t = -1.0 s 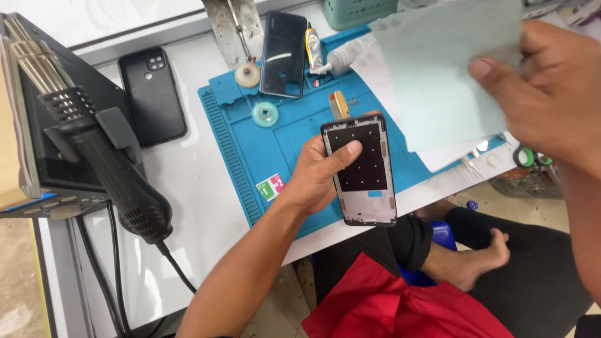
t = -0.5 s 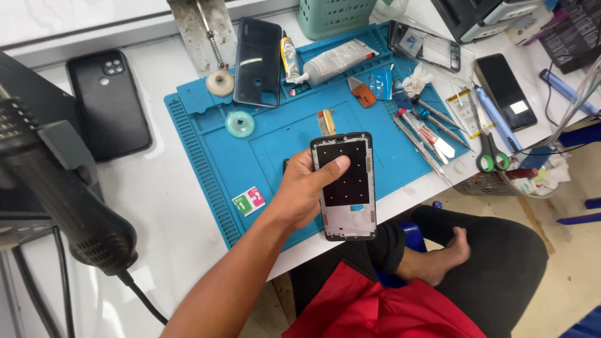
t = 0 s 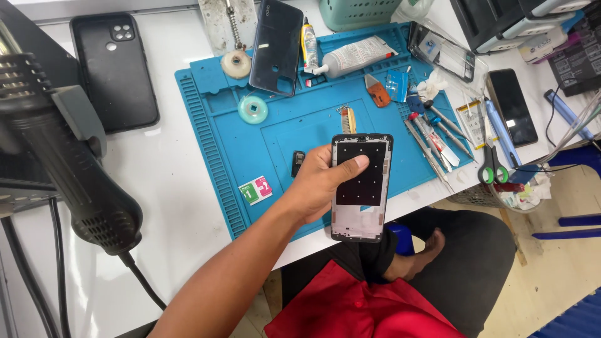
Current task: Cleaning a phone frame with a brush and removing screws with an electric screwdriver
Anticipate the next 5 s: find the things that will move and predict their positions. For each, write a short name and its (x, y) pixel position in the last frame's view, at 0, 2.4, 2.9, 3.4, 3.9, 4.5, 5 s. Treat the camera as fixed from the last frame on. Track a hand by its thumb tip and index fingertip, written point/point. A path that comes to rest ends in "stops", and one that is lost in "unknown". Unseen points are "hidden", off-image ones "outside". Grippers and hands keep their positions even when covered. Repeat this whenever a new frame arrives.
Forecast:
phone frame: (361, 188) (347, 179) (357, 186) (356, 185) (354, 181) (353, 172) (352, 171)
yellow toothbrush: (348, 121) (328, 118) (349, 120) (364, 125) (399, 168) (402, 165) (408, 165)
left hand: (365, 161)/(368, 154) (341, 152)/(346, 142) (353, 154)/(364, 148) (355, 155)/(365, 145) (353, 150)/(367, 140) stops
right hand: (559, 135)/(558, 129) (550, 158)/(543, 151) (362, 212)/(352, 192) (383, 210)/(373, 183) (410, 194)/(393, 176) (379, 208)/(388, 186) (378, 210)/(389, 190)

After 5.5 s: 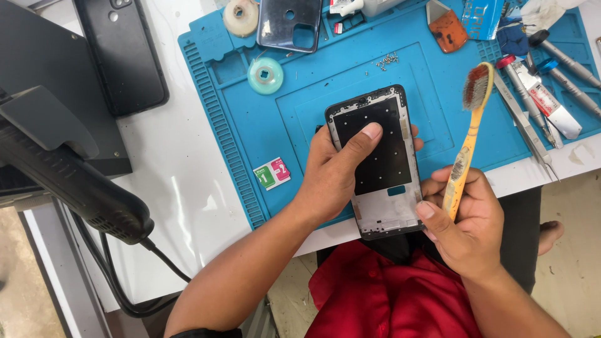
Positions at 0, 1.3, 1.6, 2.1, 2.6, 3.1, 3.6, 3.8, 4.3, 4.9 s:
phone frame: (377, 162) (385, 179) (383, 181) (382, 180) (381, 178) (382, 180) (383, 182) (384, 185) (385, 191) (386, 194)
yellow toothbrush: (467, 147) (462, 158) (465, 160) (458, 165) (465, 153) (454, 161) (452, 164) (469, 154) (458, 164) (465, 154)
left hand: (377, 126)/(403, 121) (386, 135)/(388, 114) (385, 136)/(389, 118) (387, 138)/(388, 123) (382, 135)/(383, 119) (388, 137)/(389, 123) (390, 141)/(391, 126) (392, 146)/(395, 130) (398, 152)/(398, 138) (397, 153)/(398, 140)
right hand: (422, 207)/(437, 180) (455, 204)/(480, 162) (460, 204)/(479, 165) (458, 205)/(474, 167) (465, 190)/(481, 160) (458, 197)/(474, 165) (455, 198)/(469, 168) (482, 191)/(492, 159) (496, 201)/(481, 158) (501, 187)/(489, 148)

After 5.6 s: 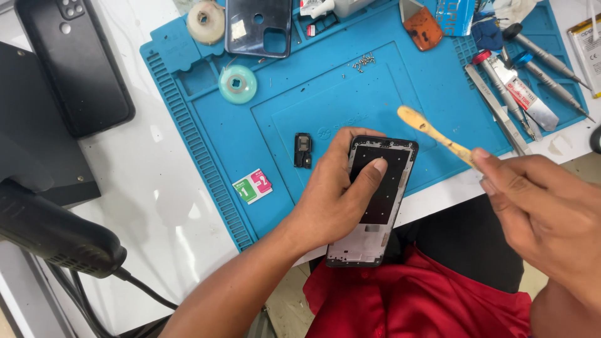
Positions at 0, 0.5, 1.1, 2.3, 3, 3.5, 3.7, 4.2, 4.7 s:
phone frame: (373, 201) (374, 201) (373, 201) (362, 194) (362, 177) (367, 182) (367, 184) (374, 185) (377, 191)
yellow toothbrush: (453, 146) (433, 166) (464, 167) (469, 194) (399, 213) (511, 121) (550, 50) (562, 44) (562, 44)
left hand: (380, 160)/(380, 145) (383, 160)/(381, 140) (381, 154)/(381, 137) (363, 146)/(359, 136) (360, 137)/(362, 129) (367, 145)/(367, 134) (369, 148)/(369, 136) (378, 148)/(374, 155) (382, 156)/(384, 145)
right hand: (493, 174)/(478, 145) (490, 194)/(464, 169) (483, 202)/(486, 171) (479, 229)/(483, 192) (397, 253)/(401, 229) (519, 163)/(534, 134) (563, 84)/(576, 64) (535, 93)/(533, 99) (503, 135)/(511, 131)

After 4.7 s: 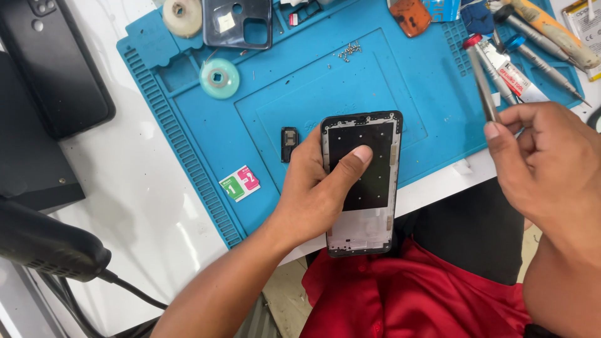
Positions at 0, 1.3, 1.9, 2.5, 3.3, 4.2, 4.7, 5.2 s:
phone frame: (362, 184) (356, 175) (348, 181) (349, 184) (349, 187) stops
metal tweezers: (485, 92) (457, 200) (443, 224) (420, 233) (405, 236) (395, 231) (403, 234) (409, 240)
left hand: (366, 148)/(369, 136) (354, 149)/(357, 135) (341, 149)/(315, 170) (339, 151)/(317, 170) (339, 156)/(319, 174) stops
right hand: (494, 123)/(502, 119) (426, 180)/(452, 187) (408, 204)/(429, 212) (399, 210)/(410, 217) (388, 209)/(397, 225) (382, 210)/(392, 232) (387, 215)/(400, 230) (384, 210)/(404, 233)

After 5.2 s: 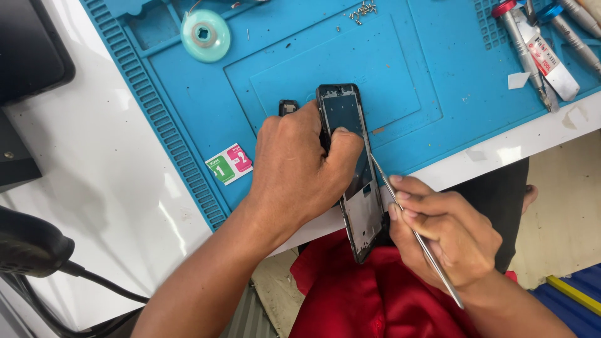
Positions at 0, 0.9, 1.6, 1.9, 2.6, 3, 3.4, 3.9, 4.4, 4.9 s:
metal tweezers: (415, 230) (419, 237) (426, 226) (425, 222) (423, 220) (423, 232) (408, 194) (433, 240) (437, 255) (437, 255)
right hand: (388, 197)/(409, 222) (395, 205)/(401, 207) (397, 203)/(417, 216) (396, 202)/(415, 211) (396, 200)/(416, 211) (395, 209)/(414, 221) (386, 172)/(401, 182) (404, 219)/(424, 230) (410, 233)/(423, 236) (407, 231)/(431, 238)

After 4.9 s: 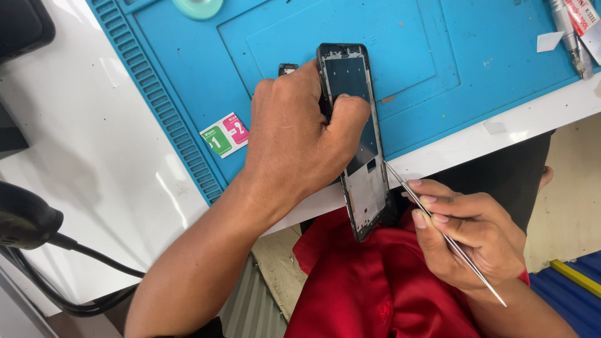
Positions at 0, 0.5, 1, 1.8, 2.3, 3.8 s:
metal tweezers: (445, 234) (442, 234) (444, 236) (424, 235) (435, 232) (551, 176)
right hand: (414, 209)/(439, 217) (414, 213)/(435, 220) (415, 212)/(440, 220) (407, 202)/(418, 218) (417, 212)/(437, 221) (530, 151)/(562, 124)

